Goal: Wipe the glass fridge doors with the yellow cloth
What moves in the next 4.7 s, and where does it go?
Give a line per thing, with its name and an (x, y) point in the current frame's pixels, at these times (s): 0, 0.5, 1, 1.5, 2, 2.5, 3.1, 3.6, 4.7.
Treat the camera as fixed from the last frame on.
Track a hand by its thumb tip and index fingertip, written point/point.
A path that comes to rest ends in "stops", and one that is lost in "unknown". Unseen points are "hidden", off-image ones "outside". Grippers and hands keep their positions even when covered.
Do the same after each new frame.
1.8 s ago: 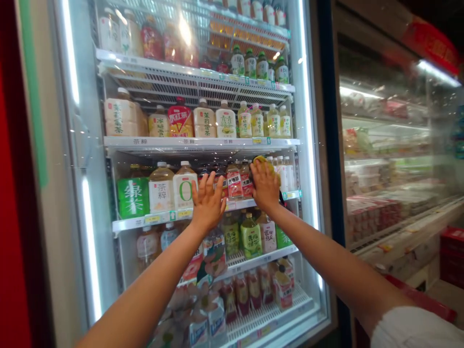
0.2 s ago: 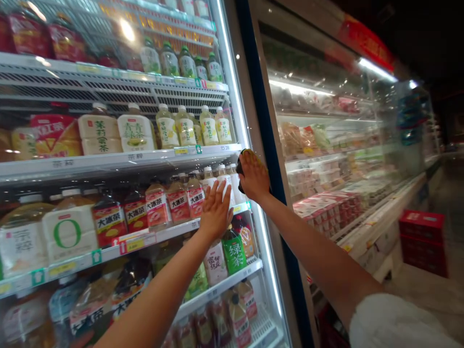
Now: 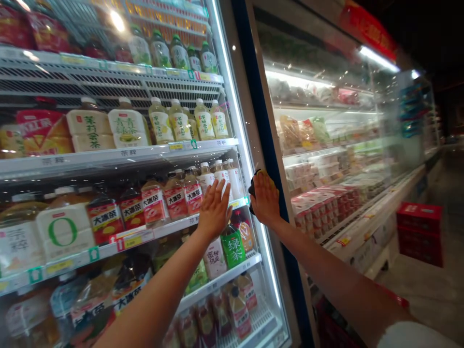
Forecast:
yellow cloth with black trim: (257, 181) (252, 176) (247, 163) (250, 164) (244, 163) (242, 158) (226, 148) (201, 161) (98, 204)
left hand: (229, 205)/(230, 184) (231, 207)/(231, 185) (230, 199)/(230, 177) (221, 190)/(222, 167) (199, 174)/(208, 149) (185, 173)/(201, 149) (146, 173)/(169, 146) (95, 187)/(126, 152) outside
right hand: (252, 190)/(253, 171) (247, 184)/(249, 165) (246, 175)/(246, 157) (246, 174)/(251, 158) (240, 170)/(246, 154) (238, 170)/(237, 150) (215, 168)/(215, 145) (187, 179)/(187, 159) (77, 229)/(76, 201)

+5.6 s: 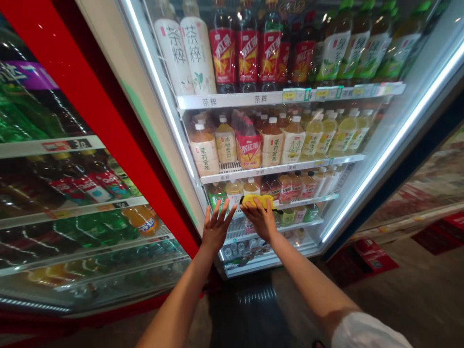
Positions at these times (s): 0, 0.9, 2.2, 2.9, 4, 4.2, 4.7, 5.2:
yellow cloth with black trim: (257, 202) (227, 221) (204, 211) (200, 200) (238, 197) (226, 210) (244, 203) (273, 195)
left hand: (222, 221)/(236, 207) (189, 234)/(200, 215) (172, 240)/(176, 215) (182, 240)/(183, 214) (193, 219)/(195, 196) (196, 221)/(194, 199) (225, 218)/(223, 197) (244, 209)/(253, 192)
right hand: (254, 214)/(241, 205) (229, 233)/(211, 234) (205, 221)/(186, 221) (203, 213)/(184, 212) (232, 214)/(214, 206) (227, 221)/(211, 217) (243, 215)/(231, 208) (271, 206)/(260, 197)

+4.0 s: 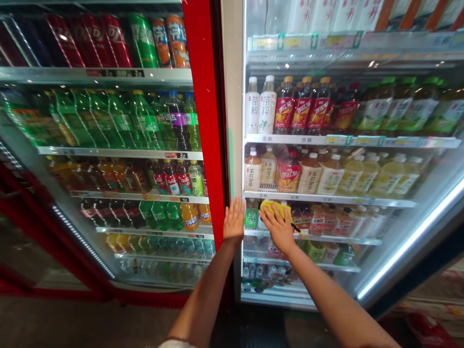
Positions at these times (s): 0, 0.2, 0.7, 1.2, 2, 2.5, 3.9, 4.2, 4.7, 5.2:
yellow cloth with black trim: (276, 211) (263, 219) (279, 218) (307, 217) (352, 219) (356, 215) (391, 211) (398, 223) (410, 220) (434, 223)
left hand: (237, 219)/(243, 201) (239, 222)/(242, 204) (260, 227)/(263, 208) (278, 224)/(288, 210) (301, 223)/(315, 209) (312, 223)/(327, 210) (347, 218)/(365, 209) (347, 220)/(369, 210) (362, 220)/(385, 213) (378, 221)/(403, 216)
right hand: (268, 224)/(256, 213) (262, 229)/(250, 222) (276, 228)/(267, 219) (304, 227)/(294, 216) (338, 228)/(336, 214) (342, 225)/(338, 213) (379, 222)/(375, 209) (383, 229)/(392, 215) (397, 226)/(410, 212) (420, 226)/(435, 214)

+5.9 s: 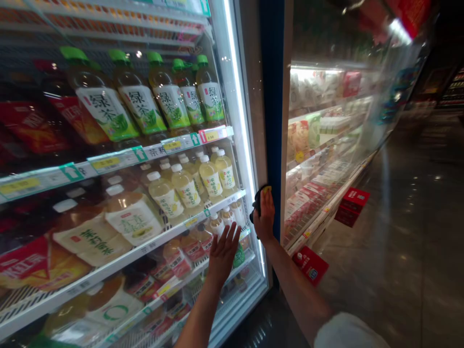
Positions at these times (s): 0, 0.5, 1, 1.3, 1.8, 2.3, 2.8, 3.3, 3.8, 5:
yellow cloth with black trim: (262, 197) (258, 192) (252, 199) (256, 210) (244, 218) (226, 231) (206, 240) (180, 253) (161, 248) (82, 314)
left hand: (231, 244)/(241, 230) (227, 244)/(235, 229) (222, 244)/(225, 227) (215, 249)/(217, 232) (202, 258)/(202, 243) (190, 269)/(184, 253) (176, 281)/(164, 266) (143, 306)/(115, 292) (106, 341)/(73, 324) outside
right hand: (257, 211)/(261, 194) (253, 209)/(254, 191) (244, 215)/(244, 197) (250, 221)/(248, 206) (239, 230)/(230, 217) (224, 245)/(207, 240) (202, 262)/(186, 252) (169, 280)/(156, 268) (146, 273)/(135, 257) (71, 347)/(36, 341)

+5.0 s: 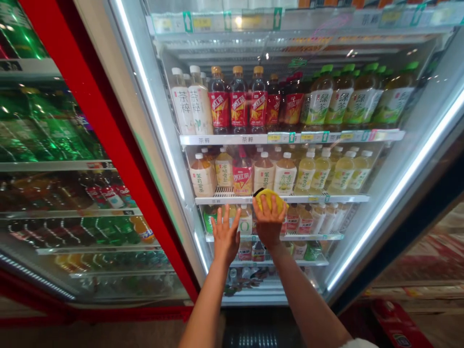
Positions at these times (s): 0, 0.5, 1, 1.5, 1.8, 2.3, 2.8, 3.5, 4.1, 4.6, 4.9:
yellow cloth with black trim: (268, 202) (260, 196) (251, 200) (241, 214) (217, 220) (206, 218) (190, 219) (182, 211) (177, 193) (199, 208) (198, 203)
left hand: (234, 231)/(239, 210) (219, 229)/(216, 208) (212, 229)/(212, 209) (207, 229)/(204, 210) (200, 230)/(197, 212) (185, 234)/(179, 217) (174, 235)/(169, 217) (166, 236)/(156, 217) (171, 228)/(161, 210) (170, 226)/(161, 210) (179, 221)/(169, 207)
right hand: (260, 213)/(254, 201) (248, 210)/(243, 195) (241, 213)/(235, 197) (233, 225)/(223, 213) (210, 229)/(198, 221) (198, 229)/(187, 220) (181, 229)/(169, 222) (176, 221)/(161, 215) (173, 209)/(157, 201) (194, 222)/(178, 212) (197, 216)/(180, 207)

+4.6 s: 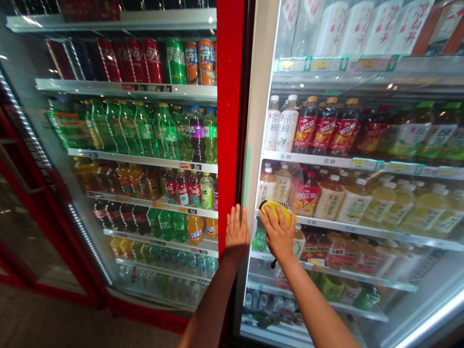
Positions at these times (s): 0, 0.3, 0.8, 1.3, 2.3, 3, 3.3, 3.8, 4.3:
yellow cloth with black trim: (276, 214) (276, 209) (304, 203) (330, 201) (353, 206) (417, 212) (399, 217) (402, 221) (433, 223)
left hand: (243, 227)/(244, 209) (251, 223)/(251, 207) (274, 221)/(278, 204) (292, 218)/(298, 201) (318, 223)/(325, 204) (342, 225)/(349, 205) (351, 231)/(365, 213) (359, 227)/(376, 211) (362, 226)/(386, 213)
right hand: (268, 227)/(257, 214) (272, 222)/(260, 209) (296, 216)/(289, 203) (318, 214)/(313, 199) (345, 219)/(338, 203) (397, 224)/(394, 206) (386, 228)/(379, 214) (392, 230)/(382, 215) (415, 233)/(409, 215)

